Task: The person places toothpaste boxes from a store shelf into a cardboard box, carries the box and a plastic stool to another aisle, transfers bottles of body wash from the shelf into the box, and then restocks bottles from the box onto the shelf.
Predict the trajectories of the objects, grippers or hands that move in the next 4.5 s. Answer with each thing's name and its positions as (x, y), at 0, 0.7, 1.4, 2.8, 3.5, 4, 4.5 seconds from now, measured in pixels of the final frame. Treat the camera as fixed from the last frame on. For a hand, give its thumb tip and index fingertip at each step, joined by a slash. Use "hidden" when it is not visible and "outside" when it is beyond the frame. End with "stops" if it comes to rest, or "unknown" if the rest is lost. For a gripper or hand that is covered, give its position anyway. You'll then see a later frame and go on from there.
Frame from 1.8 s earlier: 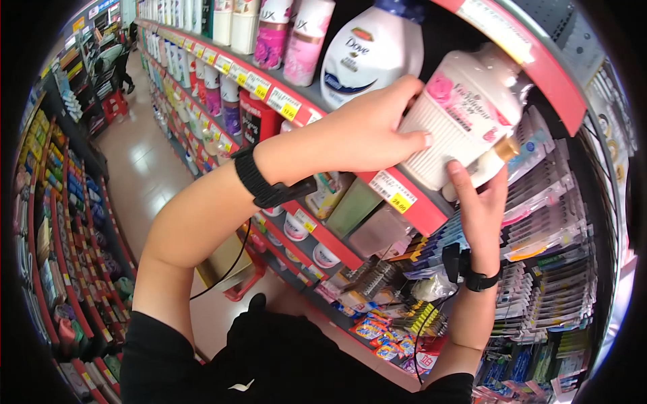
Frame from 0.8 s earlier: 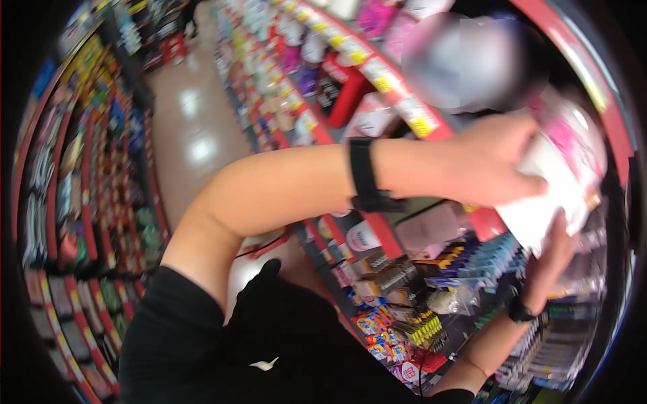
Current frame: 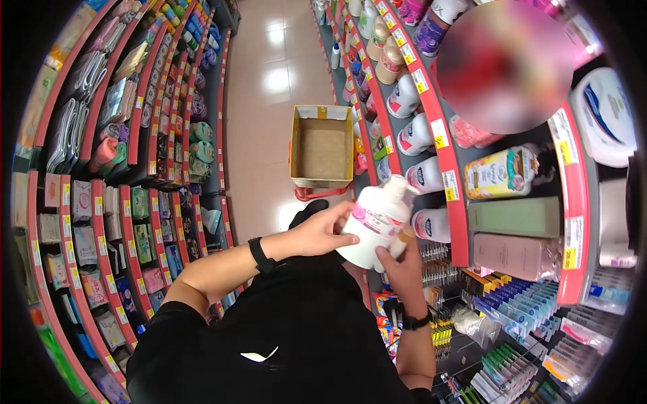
white and pink Enchanteur body wash bottle: (376, 224) (337, 178) (338, 163) (328, 168) stops
open yellow cardboard box: (321, 145) (320, 134) (318, 124) (322, 150) stops
left hand: (358, 239)/(365, 212) (299, 144)/(290, 155) (315, 144)/(311, 150) (314, 157)/(316, 153) (325, 159)/(326, 161) (365, 138)/(368, 144) unknown
right hand: (380, 249)/(392, 227) (339, 175)/(348, 172) (340, 158)/(347, 156) (327, 167)/(329, 169) (330, 168)/(327, 167) (385, 144)/(388, 134) unknown

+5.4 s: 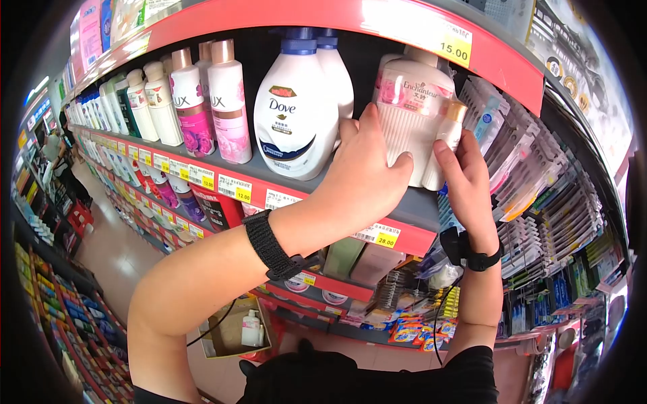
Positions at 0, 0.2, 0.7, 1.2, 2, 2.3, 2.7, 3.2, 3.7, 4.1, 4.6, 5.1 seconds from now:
white and pink Enchanteur body wash bottle: (414, 119) (420, 125) (427, 198) (299, 282) (245, 327) (253, 329) stops
white and pink Enchanteur body wash bottle: (387, 71) (387, 71) hidden hidden hidden hidden hidden hidden hidden (407, 103) (405, 104) (421, 126)
left hand: (395, 151)/(374, 111) (407, 154)/(392, 108) (395, 273)/(350, 174) (258, 332)/(231, 287) (232, 336)/(225, 322) (247, 336)/(242, 328) (251, 342)/(251, 338) (239, 338)/(241, 338) (330, 254)/(353, 199) (418, 132)/(401, 102) (400, 123)/(388, 111) (425, 138)/(402, 123)
right hand: (439, 144)/(444, 150) (456, 138)/(446, 143) (480, 236)/(469, 189) (318, 322)/(323, 284) (244, 334)/(249, 326) (250, 336)/(255, 330) (253, 335)/(258, 331) (257, 330)/(256, 329) (416, 261)/(411, 224) (432, 140)/(453, 113) (428, 127)/(429, 115) (454, 144)/(448, 131)

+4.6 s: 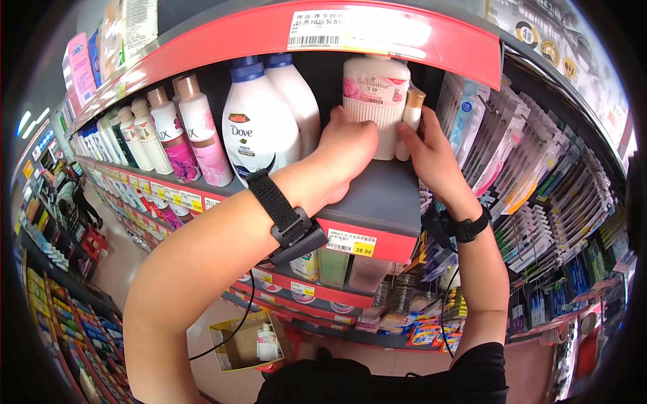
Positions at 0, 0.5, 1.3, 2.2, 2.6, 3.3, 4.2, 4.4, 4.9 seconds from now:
white and pink Enchanteur body wash bottle: (376, 106) (389, 127) (343, 245) (225, 277) (238, 322) (253, 348) stops
left hand: (370, 127)/(360, 116) (390, 139)/(369, 126) (318, 310)/(277, 242) (195, 309)/(175, 278) (221, 334)/(212, 324) (244, 351)/(240, 348) (237, 363)/(239, 363) (232, 368)/(234, 365) (247, 356)/(248, 357)
right hand: (402, 126)/(404, 114) (426, 140)/(422, 127) (375, 305)/(382, 236) (222, 304)/(221, 271) (237, 328)/(238, 314) (250, 349)/(251, 345) (272, 354)/(276, 355) (291, 351)/(291, 348) (297, 336)/(299, 331)

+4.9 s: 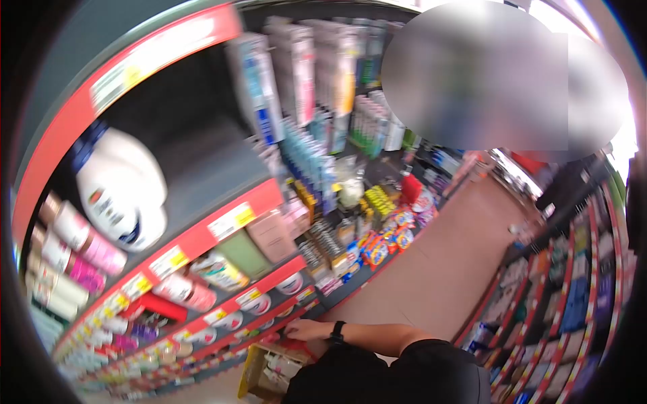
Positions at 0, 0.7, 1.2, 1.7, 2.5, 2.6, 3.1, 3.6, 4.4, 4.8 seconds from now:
left hand: (284, 389)/(285, 389) (286, 358)/(286, 358) outside/(282, 401) (286, 400)/(290, 400) outside stops
right hand: (288, 336)/(285, 332) (246, 293)/(231, 221) (214, 280)/(213, 209) (166, 297)/(156, 232) (159, 301)/(154, 240) (159, 300)/(154, 241) (157, 304)/(148, 244) (160, 304)/(155, 244) (162, 303)/(156, 243) (163, 289)/(147, 248)

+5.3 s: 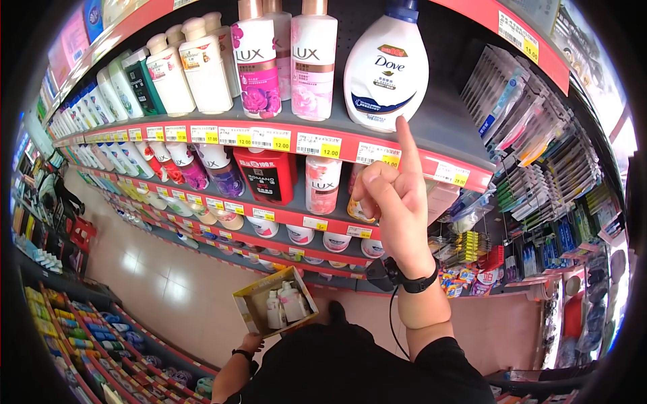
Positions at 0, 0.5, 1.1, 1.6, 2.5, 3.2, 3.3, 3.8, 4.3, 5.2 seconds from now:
white and pink Enchanteur body wash bottle: (292, 302) (292, 302) (292, 302) (292, 302) (292, 302) (292, 302) (292, 302) (294, 304) (281, 299) (407, 239)
left hand: (262, 335)/(263, 338) (262, 336)/(265, 342) (261, 344)/(263, 338) (256, 363)/(260, 361) (263, 374)/(266, 372) (253, 368)/(256, 366) (253, 368)/(256, 367) (264, 397)/(267, 396) (255, 378)/(257, 376) (371, 264)/(378, 222)
right hand: (373, 181)/(405, 127) (322, 239)/(313, 215) (319, 311)/(316, 304) (309, 315)/(308, 307) (298, 313)/(299, 310) (289, 303)/(294, 294) (287, 302)/(295, 292) (283, 303)/(288, 291) (278, 307)/(279, 299) (407, 270)/(424, 215)

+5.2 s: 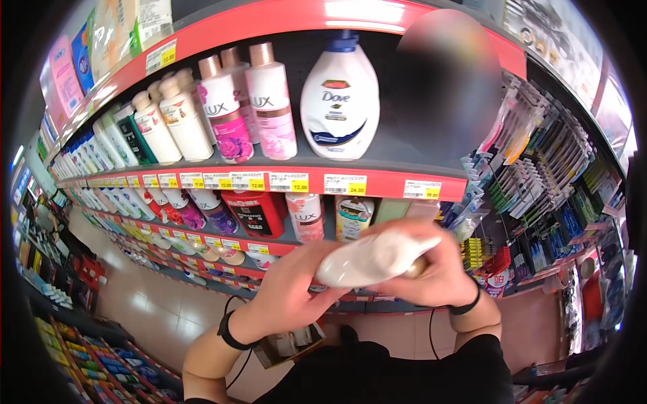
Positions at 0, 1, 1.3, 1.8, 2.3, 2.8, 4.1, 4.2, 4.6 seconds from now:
white and pink Enchanteur body wash bottle: (374, 260) (446, 109) (433, 109) (434, 97) (427, 95) (424, 104) hidden hidden hidden
open yellow cardboard box: (290, 344) (290, 344) (290, 344) (290, 344) (290, 344) (290, 344) (285, 332) (289, 333) (292, 334)
left hand: (344, 286)/(345, 246) (421, 145)/(401, 114) (421, 140)/(414, 115) (427, 138)/(399, 109) (416, 157)/(391, 100) (398, 183)/(404, 136) (271, 361)/(271, 359) stops
right hand: (375, 288)/(383, 235) (454, 124)/(467, 69) (449, 134)/(455, 83) (441, 106)/(438, 55) (435, 82)/(430, 59) (447, 94)/(454, 67) (293, 337)/(293, 336) (292, 341)/(293, 340) (287, 343)/(294, 342)

